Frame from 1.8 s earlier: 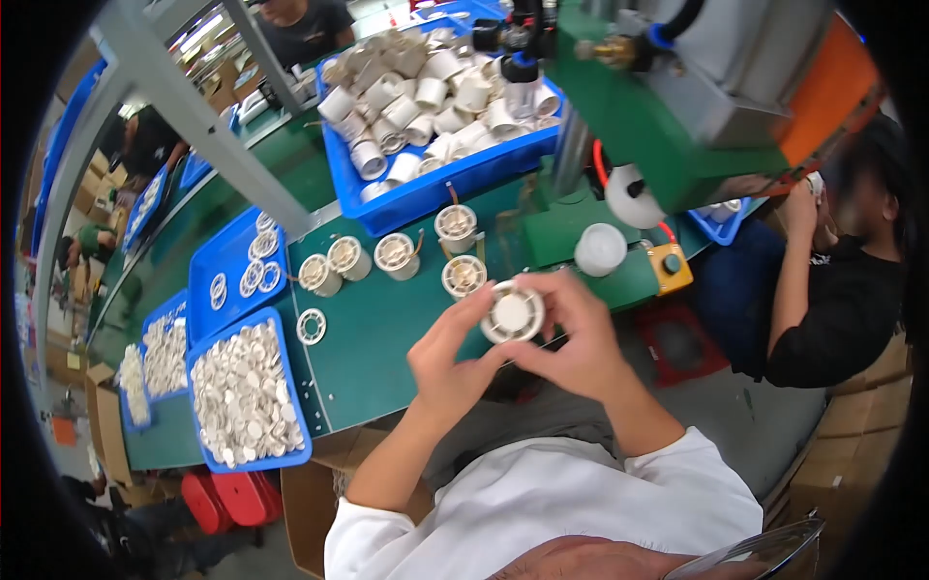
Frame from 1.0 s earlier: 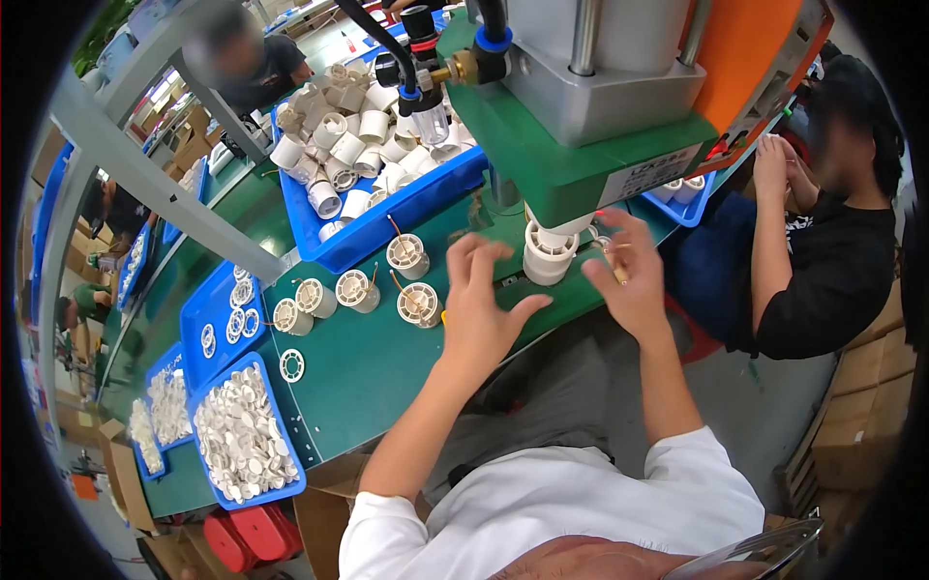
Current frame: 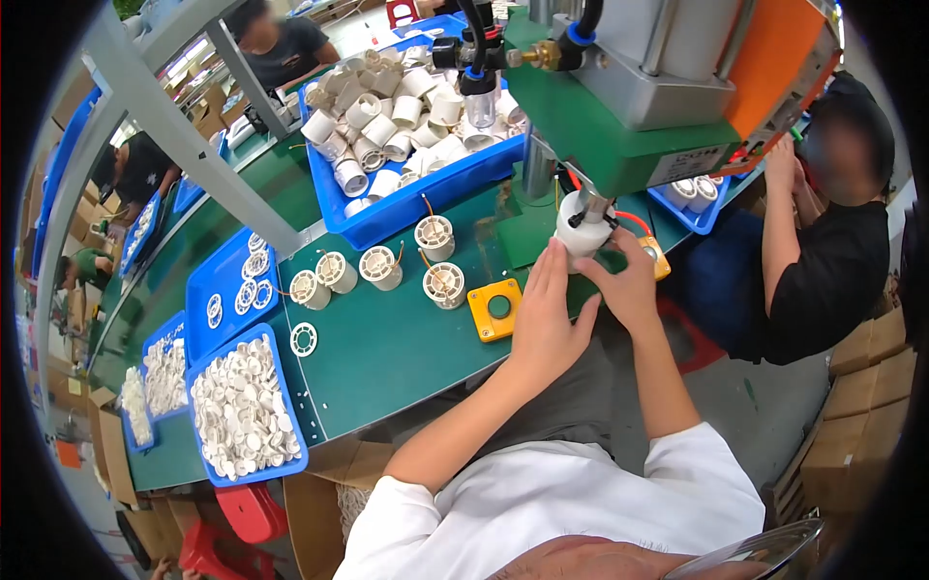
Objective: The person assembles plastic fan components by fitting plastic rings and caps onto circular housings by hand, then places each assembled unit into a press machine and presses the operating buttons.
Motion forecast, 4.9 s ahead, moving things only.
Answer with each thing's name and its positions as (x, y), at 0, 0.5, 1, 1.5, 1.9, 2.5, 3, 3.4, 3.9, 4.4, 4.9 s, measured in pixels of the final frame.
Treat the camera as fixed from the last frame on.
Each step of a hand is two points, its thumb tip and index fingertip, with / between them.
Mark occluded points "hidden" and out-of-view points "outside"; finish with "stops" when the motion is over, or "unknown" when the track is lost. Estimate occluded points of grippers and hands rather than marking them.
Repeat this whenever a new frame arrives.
white cylindrical fan housing: (579, 236) (683, 206) (688, 203) hidden hidden hidden hidden hidden hidden hidden hidden
white cylindrical fan housing: (444, 286) (444, 286) (424, 330) (407, 356) (397, 373) (385, 374) stops
white slotted plastic ring: (303, 339) (303, 339) (303, 339) (303, 339) (303, 339) (304, 342) (340, 331) (396, 322) (419, 333) (426, 355) (382, 375)
small white round cap: hidden hidden hidden hidden hidden hidden (274, 402) (330, 414) (368, 386) (377, 374) (375, 374)
left hand: (591, 299)/(561, 240) (456, 314)/(451, 272) (433, 345)/(415, 306) (397, 403)/(375, 364) (374, 404)/(347, 367) (281, 416)/(272, 402) (277, 410)/(270, 392) (343, 418)/(331, 406) (377, 396)/(360, 386) (391, 390)/(370, 374) (402, 393)/(358, 363)
right hand: (577, 261)/(598, 224) (674, 209)/(700, 188) (682, 209)/(695, 192) (403, 375)/(383, 335) (386, 392)/(373, 359) (316, 348)/(311, 341) (341, 319)/(337, 311) (410, 312)/(392, 300) (419, 337)/(398, 306) (443, 373)/(404, 348) (382, 397)/(346, 360)

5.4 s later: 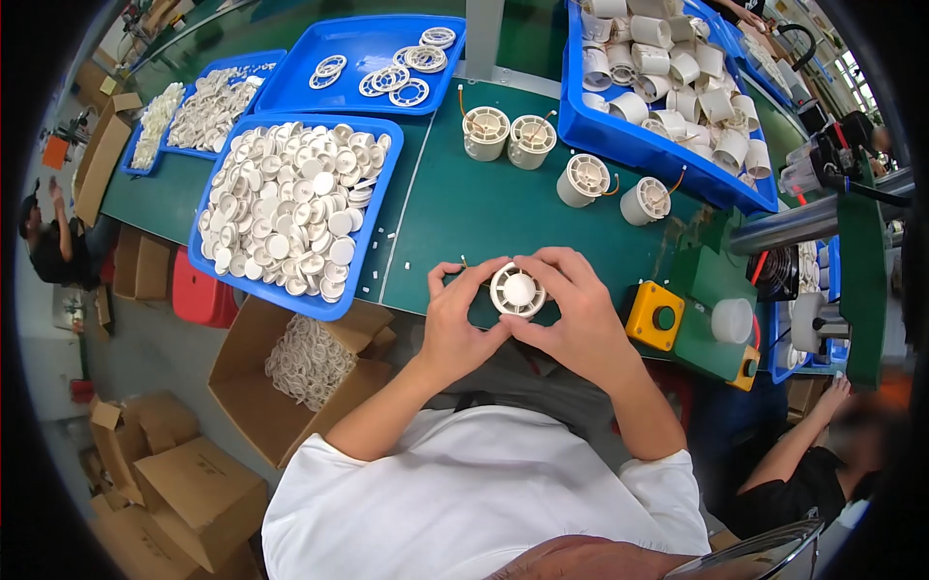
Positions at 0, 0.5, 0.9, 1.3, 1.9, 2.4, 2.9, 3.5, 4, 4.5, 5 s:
white cylindrical fan housing: (518, 290) (518, 292) (714, 324) (734, 320) (731, 321) (731, 321) (758, 326) (790, 355) hidden hidden hidden
white cylindrical fan housing: (646, 200) (646, 200) (646, 200) (646, 200) (646, 200) (646, 200) (646, 200) (651, 206) (579, 295) (549, 291) (554, 296)
white slotted plastic ring: (518, 289) (520, 291) (721, 326) (746, 318) (741, 315) (741, 315) (763, 324) hidden hidden hidden hidden
small white round cap: (518, 289) (523, 291) (731, 329) (757, 321) hidden hidden hidden hidden hidden hidden hidden
left hand: (511, 315)/(506, 263) (511, 316)/(507, 264) (706, 347)/(735, 311) (739, 337)/(757, 302) (661, 348)/(677, 332) (665, 358)/(688, 345) (733, 373)/(776, 334) (659, 230)/(667, 195) (561, 319)/(572, 307) (513, 275)/(509, 263) (346, 248)/(347, 225)
right hand: (516, 320)/(520, 264) (516, 327)/(525, 266) (709, 349)/(742, 304) (749, 332)/(764, 304) (738, 364)/(753, 353) (739, 370)/(756, 362) (750, 336)/(783, 322) (782, 355)/(797, 358) (582, 326)/(595, 258) (527, 319)/(556, 266) (411, 118)/(412, 106)

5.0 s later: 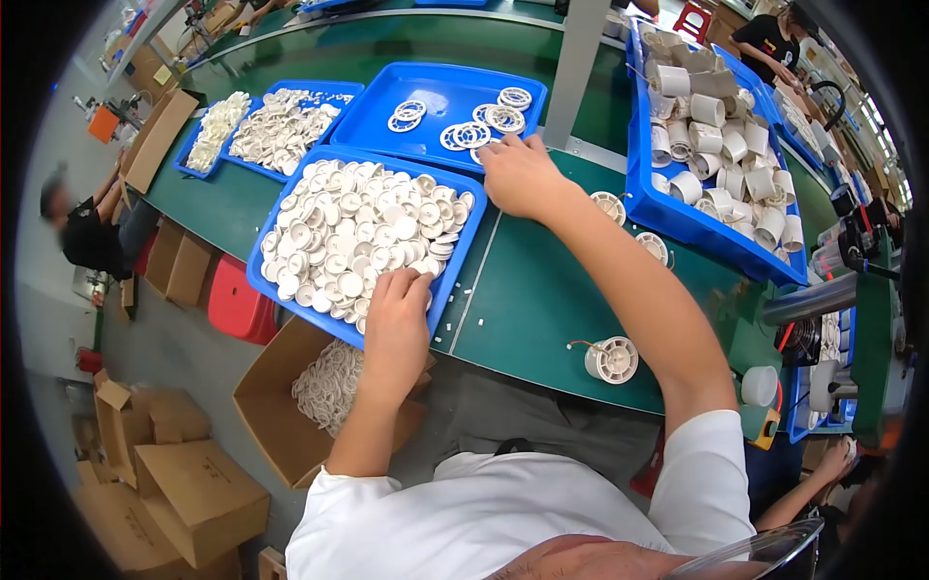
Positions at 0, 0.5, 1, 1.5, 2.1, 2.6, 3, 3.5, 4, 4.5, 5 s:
white cylindrical fan housing: (611, 360) (611, 360) (611, 360) (611, 360) (611, 360) (607, 366) (605, 365) (603, 365) (603, 366) (760, 390) (759, 385)
white slotted plastic ring: (485, 151) (491, 155) (527, 168) (629, 327) (629, 321) (646, 317) (606, 364) (604, 364) (604, 364) (770, 388) (766, 379)
small white round cap: hidden hidden (532, 345) (590, 383) (616, 365) (616, 368) (613, 364) (612, 365) (616, 366) (784, 394) (782, 386)
left hand: (426, 298)/(430, 277) (414, 317)/(417, 300) (534, 359)/(532, 347) (584, 394)/(591, 381) (610, 377)/(618, 366) (606, 389)/(614, 362) (597, 388)/(595, 337) (594, 384)/(598, 342) (593, 384)/(603, 341) (769, 413)/(790, 377) (770, 400)/(786, 370)
right hand: (492, 179)/(493, 167) (482, 185)/(499, 165) (535, 169)/(538, 156) (638, 330)/(635, 301) (628, 352)/(636, 306) (642, 351)/(654, 300) (612, 396)/(624, 348) (612, 392)/(629, 345) (614, 395)/(631, 345) (773, 408)/(791, 368) (769, 399)/(787, 366)

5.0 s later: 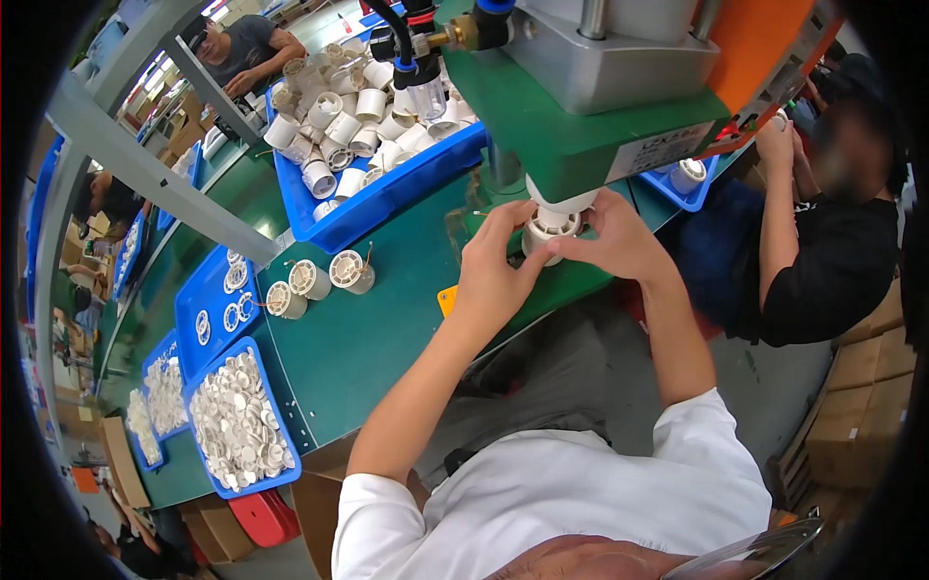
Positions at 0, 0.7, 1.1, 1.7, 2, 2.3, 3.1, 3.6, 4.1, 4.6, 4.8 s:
white cylindrical fan housing: (550, 236) (545, 238) (545, 238) (587, 218) (695, 168) (681, 180) hidden hidden hidden hidden hidden
white cylindrical fan housing: (351, 271) (351, 271) (351, 271) (351, 271) (351, 271) (352, 273) (386, 344) (383, 355) stops
white slotted plastic ring: (555, 223) (546, 223) (561, 221) (590, 215) hidden hidden hidden hidden hidden hidden hidden
white slotted plastic ring: (247, 306) (247, 306) (247, 306) (247, 306) (247, 306) (247, 306) (247, 306) (247, 306) (242, 317) (377, 306) (390, 306)
left hand: (556, 243)/(534, 206) (499, 329)/(490, 313) (503, 330)/(496, 311) (545, 303)/(535, 244) (370, 297)/(334, 267) (369, 288)/(337, 262) (367, 361)/(369, 363) (263, 415)/(250, 397) (262, 400)/(260, 398) (329, 404)/(323, 397) (343, 400)/(335, 395)
right hand: (551, 245)/(547, 196) (615, 259)/(617, 236) (614, 258)/(616, 237) (573, 243)/(618, 190) (682, 179)/(701, 166) (667, 188)/(686, 166) (380, 375)/(357, 342) (257, 350)/(251, 331) (239, 326)/(237, 320) (372, 307)/(363, 290) (394, 317)/(382, 291)

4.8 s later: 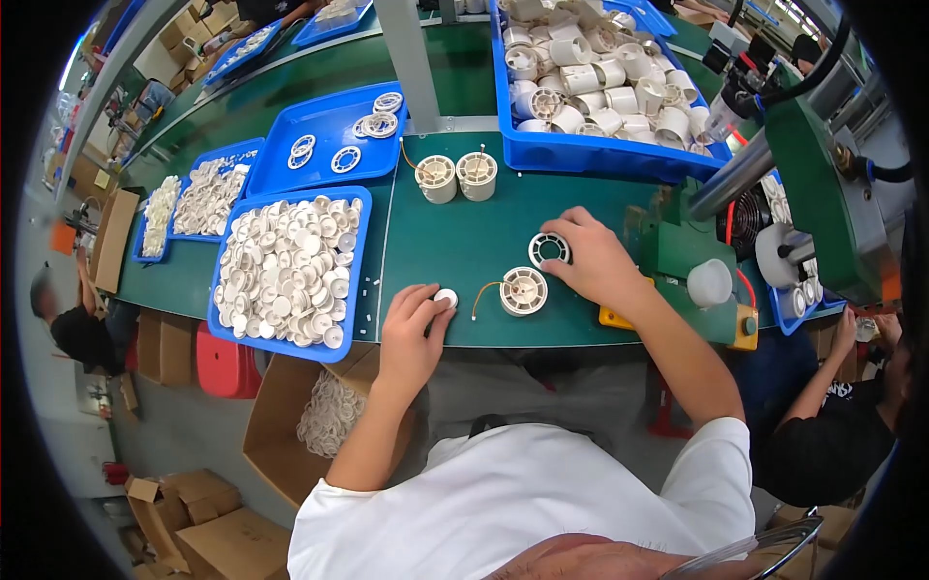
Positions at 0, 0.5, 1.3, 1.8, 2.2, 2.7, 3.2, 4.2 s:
white cylindrical fan housing: (523, 291) (523, 291) (521, 292) (523, 292) (527, 294) (726, 282) stops
white slotted plastic ring: (549, 251) (546, 255) (521, 291) (523, 290) (528, 292) (736, 274) (732, 274) hidden
small white round cap: (444, 300) (524, 290) (521, 289) (523, 289) (529, 291) (737, 270) (735, 271) hidden
left hand: (447, 311)/(444, 302) (522, 305)/(525, 292) (524, 317)/(506, 263) (520, 317)/(508, 270) (526, 319)/(510, 272) (728, 300)/(732, 252) (701, 305)/(710, 256) (692, 332)/(709, 285)
right hand: (553, 264)/(554, 234) (545, 274)/(544, 246) (527, 316)/(521, 270) (532, 315)/(522, 264) (536, 318)/(528, 266) (729, 294)/(736, 251) (739, 306)/(755, 271) (731, 309)/(752, 289)

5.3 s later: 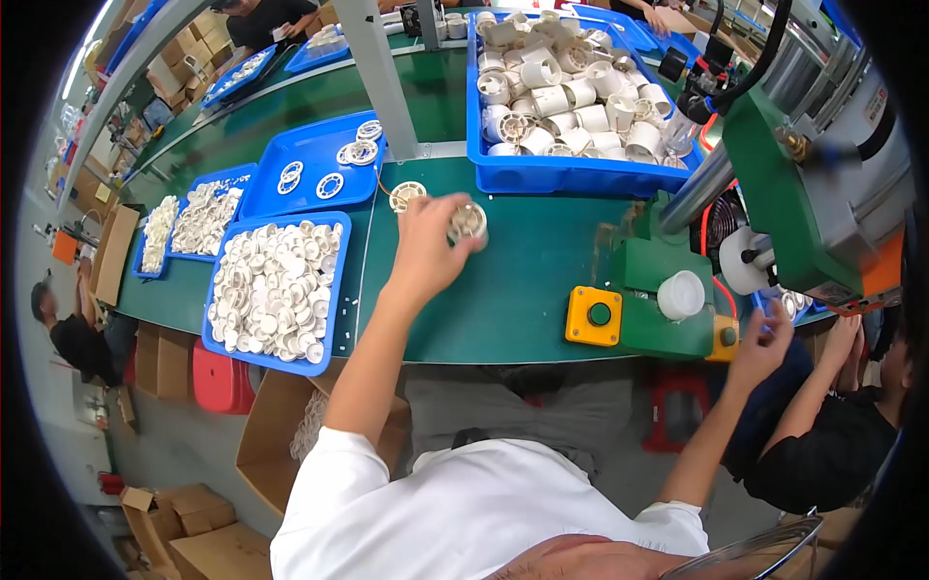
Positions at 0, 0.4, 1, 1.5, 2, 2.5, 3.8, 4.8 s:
white cylindrical fan housing: (466, 223) (475, 308) (475, 313) (475, 313) (475, 313) (475, 313) (476, 313) (690, 292)
white slotted plastic ring: (330, 186) (330, 186) (330, 186) (339, 191) (405, 236) (499, 282) (474, 311) (701, 285)
small white round cap: hidden hidden hidden hidden (405, 323) (448, 325) (474, 310) (702, 284)
left hand: (469, 239)/(462, 204) (472, 316)/(464, 305) (351, 308)/(347, 294) (315, 315)/(310, 305) (405, 337)/(405, 321) (453, 335)/(445, 322) (477, 336)/(456, 295) (686, 311)/(698, 265)
right hand: (756, 311)/(771, 301) (470, 341)/(462, 278) (404, 268)/(399, 235) (335, 206)/(337, 197) (397, 224)/(395, 216) (500, 302)/(496, 262) (476, 337)/(469, 284) (691, 308)/(707, 262)

